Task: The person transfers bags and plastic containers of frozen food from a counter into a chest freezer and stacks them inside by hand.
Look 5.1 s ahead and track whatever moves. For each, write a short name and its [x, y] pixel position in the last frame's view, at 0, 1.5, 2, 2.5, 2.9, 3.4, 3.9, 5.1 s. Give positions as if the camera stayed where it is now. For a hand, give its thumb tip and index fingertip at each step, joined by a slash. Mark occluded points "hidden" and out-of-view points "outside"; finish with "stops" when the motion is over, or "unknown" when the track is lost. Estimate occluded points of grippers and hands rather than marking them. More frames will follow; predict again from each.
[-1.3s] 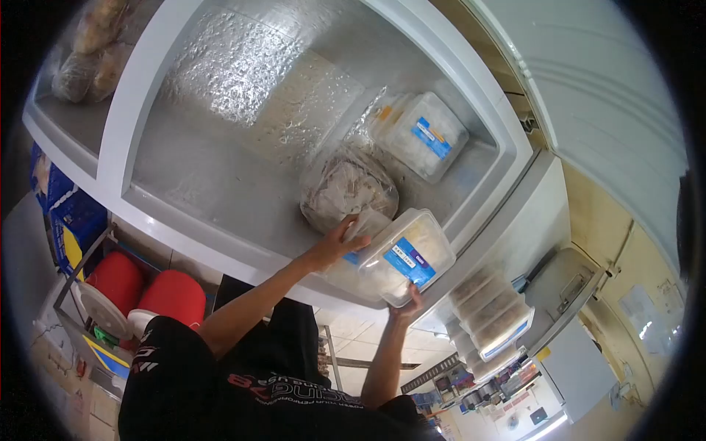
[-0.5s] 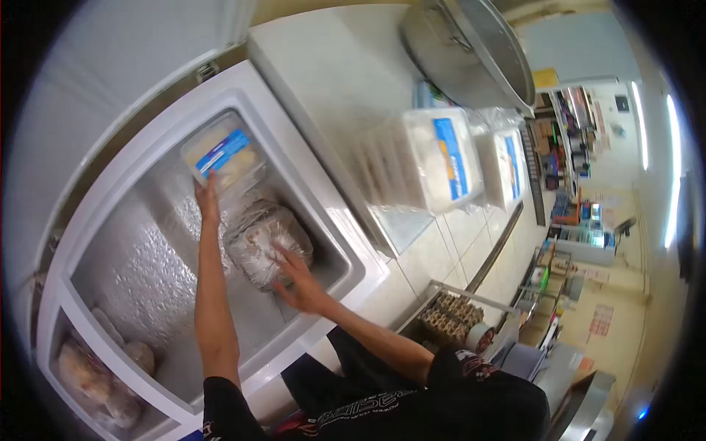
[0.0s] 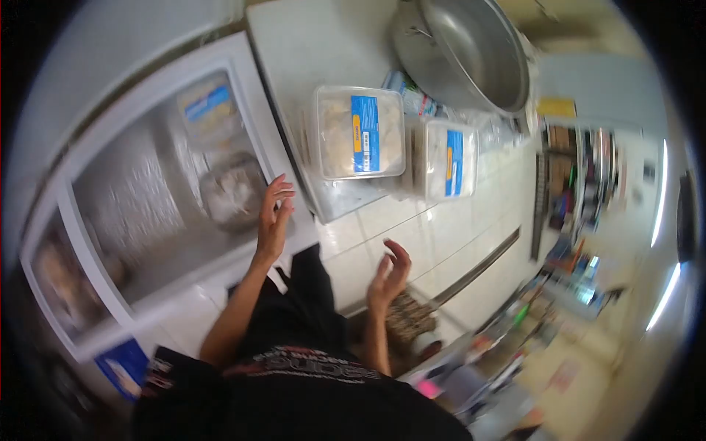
clear container with orange-and-blue label: [360, 132] [380, 23] [347, 40] [356, 53] stops
clear container with orange-and-blue label: hidden [340, 110] [342, 109] [340, 111] [348, 119] [284, 31] [281, 61] [293, 47]
purple-and-blue labeled container of white food: hidden hidden hidden hidden hidden [330, 116] [323, 123] [206, 97]
left hand: [290, 200]/[284, 178] [309, 145]/[280, 130] [338, 131]/[295, 120] [328, 126]/[296, 112] [316, 128]/[292, 113] [319, 140]/[301, 133] [309, 153]/[307, 159] [202, 110]/[177, 131]
right hand: [387, 256]/[397, 245] [423, 29]/[415, 30] [379, 41]/[390, 33] [351, 81]/[351, 63] [368, 84]/[380, 76] [320, 25]/[328, 18] [309, 61]/[308, 58] [354, 96]/[358, 84]

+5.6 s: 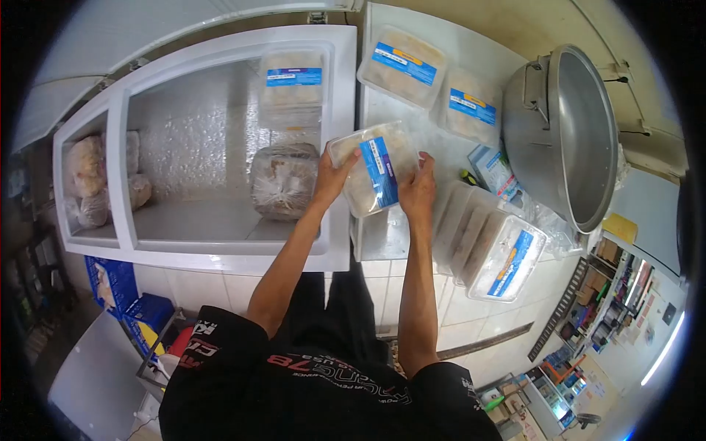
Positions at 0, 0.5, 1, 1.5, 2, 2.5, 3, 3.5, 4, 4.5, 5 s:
small container with purple-and-blue label: [375, 169] [254, 186] [233, 188] [226, 198] [285, 151] [294, 143] stops
clear container with orange-and-blue label: [509, 261] [509, 261] [509, 261] [509, 261] [509, 261] [509, 261] [509, 261] [509, 261] [509, 263] [510, 277] [451, 276]
left hand: [360, 153]/[348, 143] [227, 191]/[231, 188] [210, 197]/[211, 200] [207, 207]/[208, 211] [268, 162]/[267, 163] [285, 153]/[278, 155] [273, 163]/[267, 157] [287, 189]/[292, 175] [476, 296]/[485, 265] [489, 284]/[506, 241] [420, 277]/[440, 233]
right hand: [415, 172]/[425, 154] [352, 189]/[350, 180] [328, 185]/[325, 178] [326, 188]/[324, 179] [326, 187]/[324, 176] [327, 187]/[325, 176] [327, 189]/[325, 178] [321, 224]/[322, 210] [527, 296]/[546, 290] [500, 342]/[533, 334] [475, 327]/[499, 311]

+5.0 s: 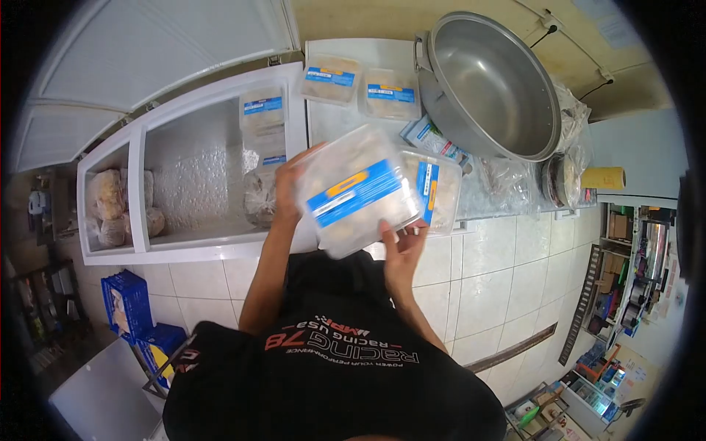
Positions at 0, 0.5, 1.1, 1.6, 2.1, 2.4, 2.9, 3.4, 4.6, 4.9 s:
clear container with orange-and-blue label: [356, 193] [325, 120] [384, 98] stops
clear container with orange-and-blue label: [432, 193] [432, 193] [432, 193] [426, 190] [386, 194] [300, 162] [317, 71] [326, 74] stops
frosty container with orange-and-blue label: hidden hidden hidden hidden [443, 165] [418, 186] [417, 191] [414, 192] [314, 212] [329, 202]
left hand: [299, 167]/[322, 149] [215, 204]/[232, 184] [328, 184]/[337, 182] [393, 188]/[390, 176] [361, 205]/[354, 193] [280, 177]/[276, 172] [307, 82]/[301, 87] [366, 160]/[362, 170] [284, 230]/[285, 223] [296, 216]/[300, 208]
right hand: [381, 227]/[410, 216] [347, 132]/[350, 136] [360, 133]/[387, 122] [453, 205]/[471, 195] [433, 193]/[442, 179] [425, 180]/[439, 165] [444, 218]/[459, 215] [444, 230]/[457, 226] [347, 233]/[349, 230] [356, 224]/[351, 221]

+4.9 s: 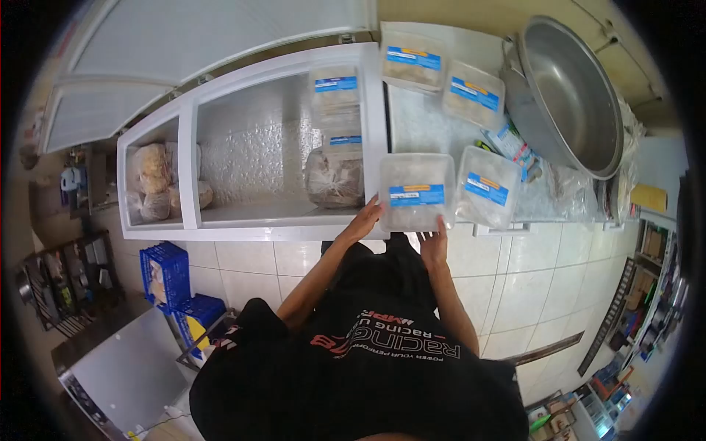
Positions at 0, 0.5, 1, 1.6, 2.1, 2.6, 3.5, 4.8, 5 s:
purple-and-blue labeled container of yellowish food: hidden hidden [328, 100] [322, 106] [323, 109] [315, 119] [349, 151] [415, 117] [408, 118]
purple-and-blue labeled container of white food: [335, 85] [335, 85] [337, 86] [338, 90] [342, 93] [346, 117] [392, 160] [454, 161] [454, 161]
frosty container with orange-and-blue label: [416, 193] [414, 193] [394, 202] [379, 193] [366, 185] [329, 180] [361, 195] [321, 201] [307, 157]
left hand: [382, 204]/[383, 195] [295, 126]/[304, 124] [312, 94]/[318, 100] [313, 109]/[320, 117] [319, 125]/[320, 114] [305, 131]/[306, 120] [335, 166]/[338, 145] [378, 134]/[388, 120] [366, 134]/[381, 123]
right hand: [442, 218]/[433, 212] [436, 233]/[441, 210] [420, 223]/[419, 210] unknown

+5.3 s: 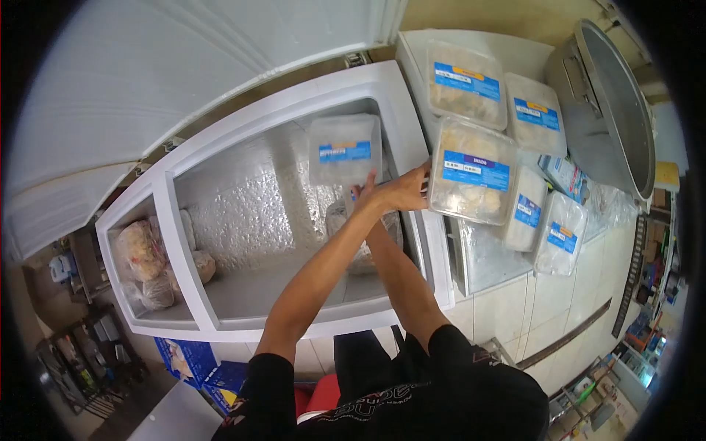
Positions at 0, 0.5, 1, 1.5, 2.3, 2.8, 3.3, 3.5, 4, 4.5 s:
clear plastic bag of brownish frozen food: [359, 243] [359, 243] [359, 243] [359, 243] [359, 243] [356, 236] [362, 239] [350, 239] [317, 247] [311, 247]
small container with purple-and-blue label: [364, 197] [364, 197] [364, 197] [364, 197] [364, 197] [363, 196] [372, 198] [369, 198] [378, 213] [378, 222]
frosty container with orange-and-blue label: [560, 235] [560, 235] [556, 236] [560, 282] [331, 155] [345, 140] stops
left hand: [441, 212]/[445, 166] [425, 160]/[436, 162] [408, 183]/[413, 170] [418, 185]/[430, 172] [266, 270]/[280, 263] [358, 266]/[353, 245] [363, 258]/[358, 250] [342, 259]/[342, 257] [312, 270]/[302, 264] [301, 269]/[295, 266]
right hand: [372, 175]/[365, 178] [494, 281]/[481, 272] [544, 273]/[544, 267] [558, 320]/[554, 310] [336, 187]/[350, 181] [369, 207]/[378, 208] [377, 203]/[382, 206] [376, 202]/[381, 204] [385, 221]/[391, 227] [386, 229]/[393, 231]

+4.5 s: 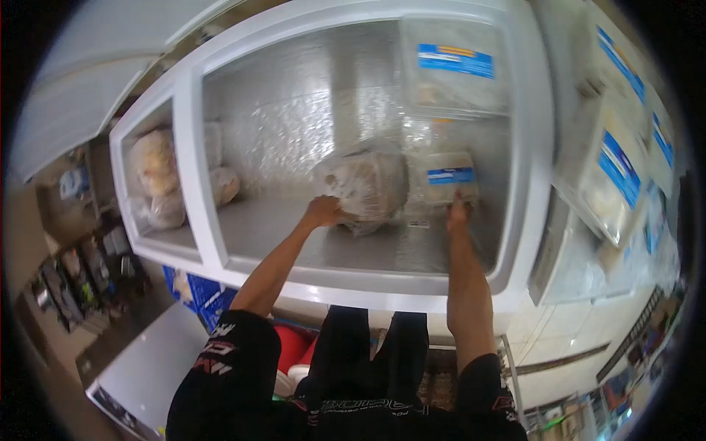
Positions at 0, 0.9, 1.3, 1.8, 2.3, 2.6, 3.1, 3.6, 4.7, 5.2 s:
clear plastic bag of brownish frozen food: [361, 186] [355, 186] [359, 173] [365, 168] [278, 175] [302, 167] [280, 167] [278, 174] [61, 294] [81, 241]
left hand: [346, 213]/[338, 206] [345, 212]/[333, 210] [366, 197]/[359, 195] [369, 185]/[360, 180] [311, 200]/[313, 177] [196, 225]/[183, 206] [209, 227]/[196, 203] [206, 227]/[193, 204] [145, 241]/[136, 233] [142, 245]/[138, 237]
right hand: [456, 189]/[460, 194] [454, 197]/[454, 202] [450, 191]/[462, 202] [408, 196]/[412, 188] [352, 198]/[361, 190] [340, 182]/[355, 179] [349, 173]/[357, 176] [352, 170]/[355, 178] [44, 293]/[51, 299] [111, 212]/[112, 218]

